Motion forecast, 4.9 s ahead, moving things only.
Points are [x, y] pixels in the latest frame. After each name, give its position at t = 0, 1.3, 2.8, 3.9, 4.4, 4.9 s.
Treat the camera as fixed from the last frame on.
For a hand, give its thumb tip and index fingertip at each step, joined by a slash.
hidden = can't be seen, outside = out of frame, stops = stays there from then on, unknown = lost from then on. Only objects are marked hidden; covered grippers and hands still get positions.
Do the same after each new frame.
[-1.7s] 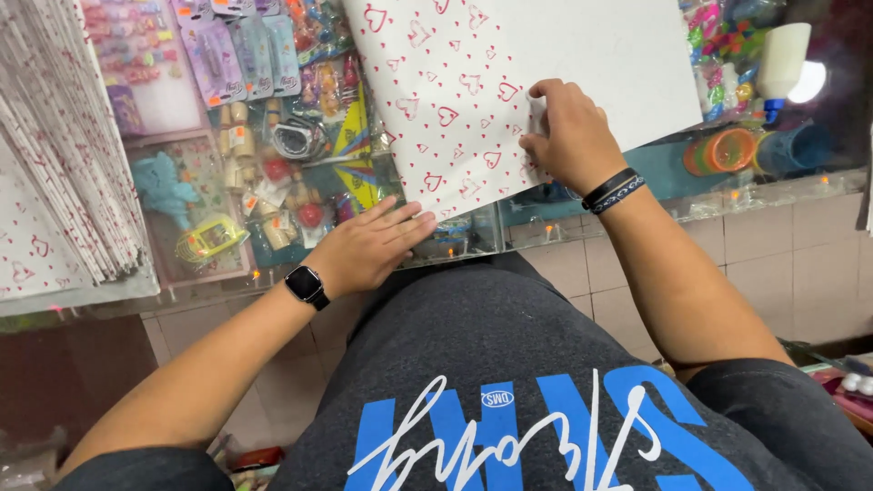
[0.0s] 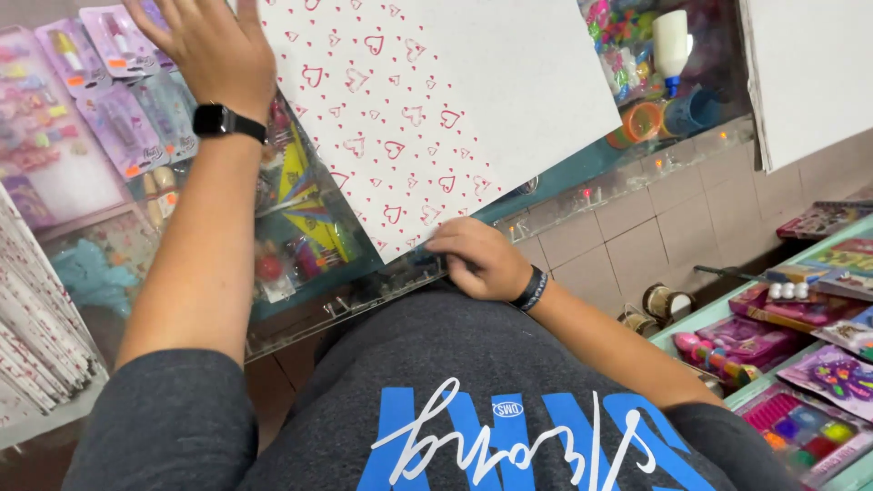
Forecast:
heart-patterned wrapping paper sheet: [430, 89] [435, 85] [404, 112] [397, 92] [387, 101] [392, 100]
left hand: outside [420, 137]/[422, 97] [435, 226]/[431, 215] [447, 229]/[475, 233] [436, 240]/[483, 235] [505, 251]/[500, 218]
right hand: [454, 252]/[428, 249] [566, 113]/[581, 69] [463, 193]/[487, 119] [484, 241]/[502, 150] [496, 31]/outside outside

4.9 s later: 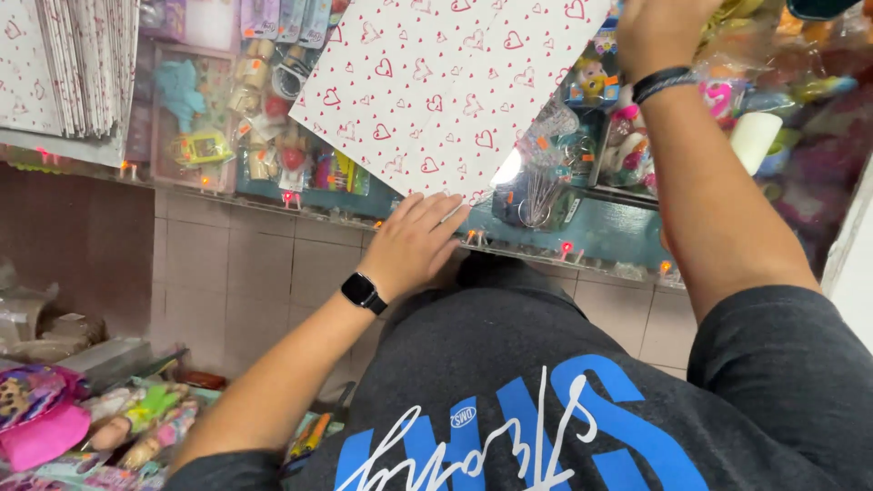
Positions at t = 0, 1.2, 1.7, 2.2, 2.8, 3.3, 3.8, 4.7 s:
heart-patterned wrapping paper sheet: [447, 68] [420, 47] [435, 33] stops
red utility knife: hidden hidden hidden hidden hidden hidden outside [602, 437]
left hand: [454, 247]/[464, 213] [483, 257]/[457, 205] outside outside outside outside outside [595, 446]/[591, 433]
right hand: [609, 1]/outside [679, 411]/[676, 393] outside outside outside outside outside [597, 453]/[594, 448]

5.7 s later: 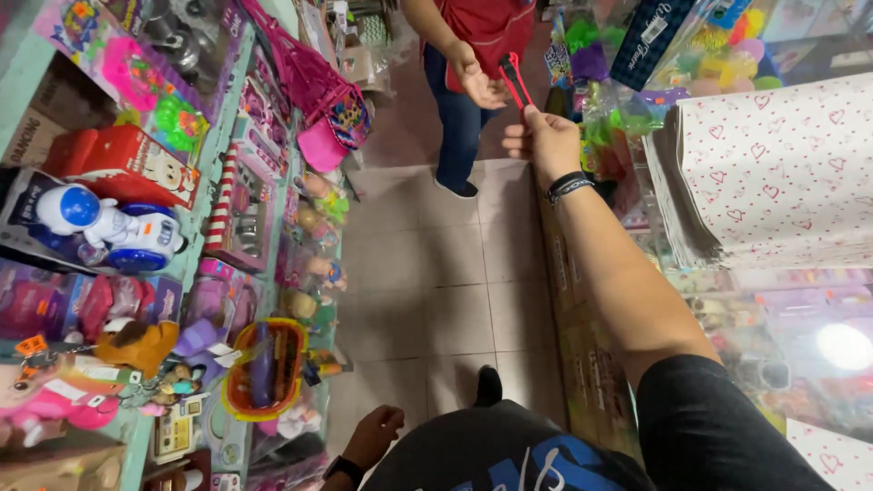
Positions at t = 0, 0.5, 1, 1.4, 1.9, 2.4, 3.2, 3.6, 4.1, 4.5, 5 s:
heart-patterned wrapping paper sheet: [835, 461] [835, 461] [835, 461] [835, 461] outside outside outside outside outside outside outside
left hand: [399, 414]/[403, 420] [412, 376]/[412, 379] [464, 330]/[461, 325] [700, 472]/[700, 472] outside outside outside outside [759, 443]/[808, 415] [804, 470]/outside [766, 448]/[831, 425]
right hand: [526, 107]/[517, 124] [513, 200]/[510, 220] [573, 472]/[568, 479] outside outside outside outside outside outside [828, 481]/outside outside

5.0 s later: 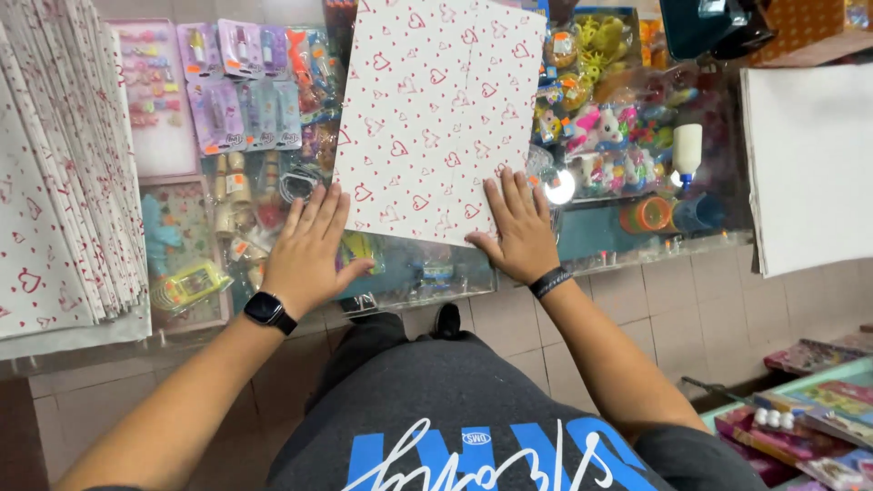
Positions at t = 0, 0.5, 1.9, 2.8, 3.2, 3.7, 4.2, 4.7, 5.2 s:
heart-patterned wrapping paper sheet: [439, 116] [411, 210] outside outside outside hidden hidden hidden hidden
left hand: [376, 267]/[345, 199] [329, 327]/[338, 317] outside outside outside [490, 285]/[485, 239] [621, 282]/[618, 280] [751, 287]/[715, 273] [765, 267]/[749, 263]
right hand: [467, 238]/[489, 182] [523, 289]/[511, 276] [361, 342]/[359, 298] [317, 305]/[309, 252] [400, 301]/[405, 263] [753, 238]/[759, 229] [729, 271]/[776, 242] [732, 270]/[774, 244] [770, 277]/[782, 247]

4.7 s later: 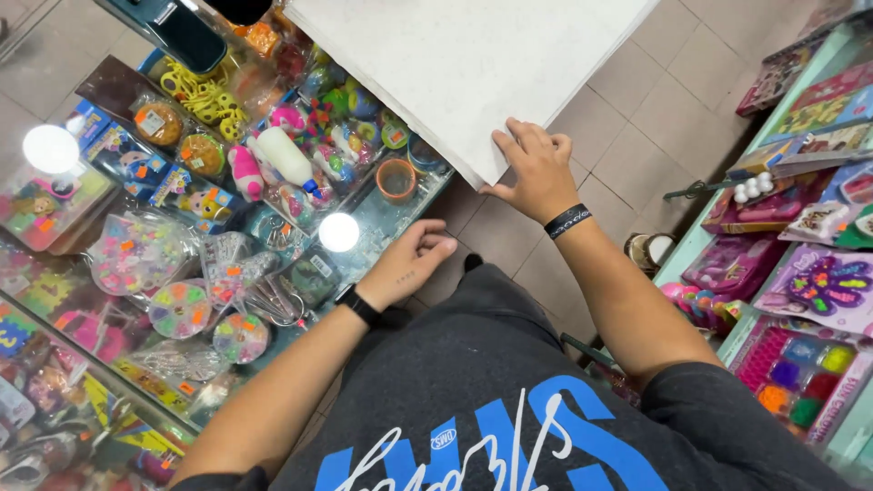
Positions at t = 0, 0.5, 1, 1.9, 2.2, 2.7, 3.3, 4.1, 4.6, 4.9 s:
wrapping paper sheet with white back: [471, 61] [471, 61] [471, 61] [471, 61] [471, 61] [565, 12] [562, 4] [390, 149] [150, 348] [102, 409]
left hand: [453, 242]/[440, 231] [489, 179]/[486, 175] [485, 187]/[484, 174] [486, 183]/[483, 169] [485, 182]/[480, 169] [485, 182]/[480, 169] [489, 174]/[467, 174] [214, 325]/[218, 324] outside outside
right hand: [481, 192]/[493, 137] [504, 183]/[492, 143] [509, 174]/[489, 150] [507, 179]/[484, 155] [505, 179]/[483, 155] [505, 177]/[483, 155] [499, 167]/[493, 162] [488, 239]/[465, 212] [330, 359]/[292, 330] [244, 371]/[209, 344]

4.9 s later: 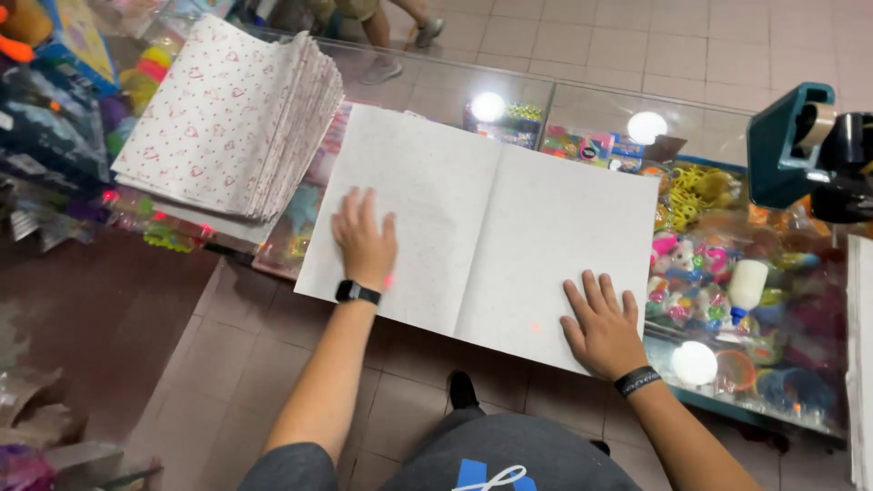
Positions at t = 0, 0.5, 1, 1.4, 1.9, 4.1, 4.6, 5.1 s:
wrapping paper sheet with white back: [480, 235] [486, 218] [499, 205] [506, 186] stops
white glue bottle with blue nozzle: [746, 288] [742, 286] [732, 209] [711, 119] [683, 124] [702, 233] [701, 285] [734, 299]
left hand: [392, 220]/[371, 194] [525, 281]/[513, 241] [553, 242]/[542, 220] [645, 192]/[637, 175] [643, 206]/[632, 179] unknown
right hand: [563, 318]/[567, 284] [753, 282]/[759, 275] [726, 201]/[734, 200] [692, 120]/[699, 124] [671, 119]/[679, 130] [676, 231]/[679, 239] [674, 284]/[681, 293] [736, 292]/[709, 301]

